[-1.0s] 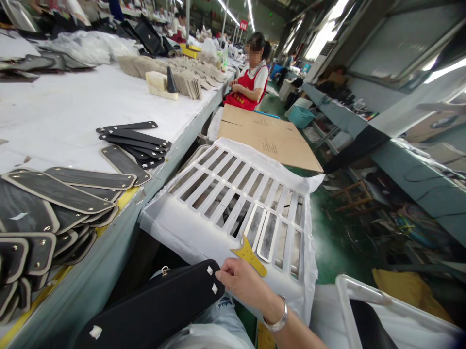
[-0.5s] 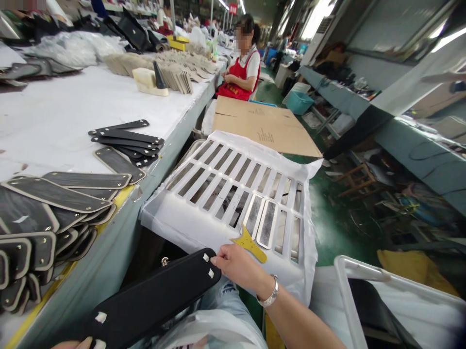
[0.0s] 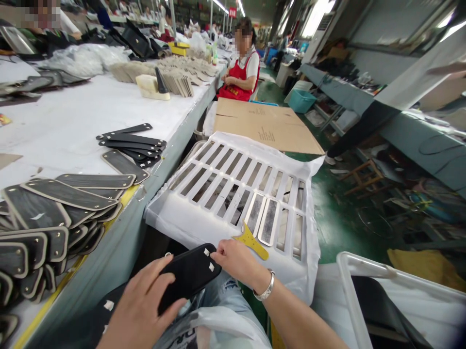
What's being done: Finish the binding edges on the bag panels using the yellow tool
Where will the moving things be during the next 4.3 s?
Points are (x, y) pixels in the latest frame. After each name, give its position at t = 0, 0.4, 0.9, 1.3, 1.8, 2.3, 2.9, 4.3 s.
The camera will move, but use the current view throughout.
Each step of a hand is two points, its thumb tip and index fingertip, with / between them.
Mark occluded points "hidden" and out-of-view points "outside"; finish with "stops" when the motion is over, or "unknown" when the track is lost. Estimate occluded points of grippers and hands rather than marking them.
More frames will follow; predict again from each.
black bag with studded base: (159, 288) (156, 290) (156, 281) (158, 287) (159, 284) (167, 280) (155, 287) (143, 292)
right hand: (216, 254)/(220, 261) (219, 252)/(227, 258) (220, 254)/(215, 242) (219, 273)/(208, 243) (216, 258)/(206, 241) (212, 256)/(202, 242) (186, 297)/(174, 256) (129, 318)/(110, 288)

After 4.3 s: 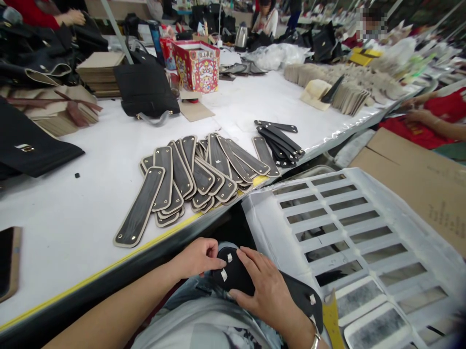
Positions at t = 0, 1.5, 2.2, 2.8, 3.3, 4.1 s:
left hand: (227, 263)/(213, 260) (229, 267)/(233, 250) (229, 258)/(230, 249) (284, 326)/(292, 277) (286, 320)/(290, 278) (235, 276)/(241, 259)
right hand: (238, 288)/(238, 253) (240, 282)/(239, 252) (275, 286)/(272, 264) (317, 314)/(309, 294) (330, 323)/(313, 312) (243, 289)/(248, 257)

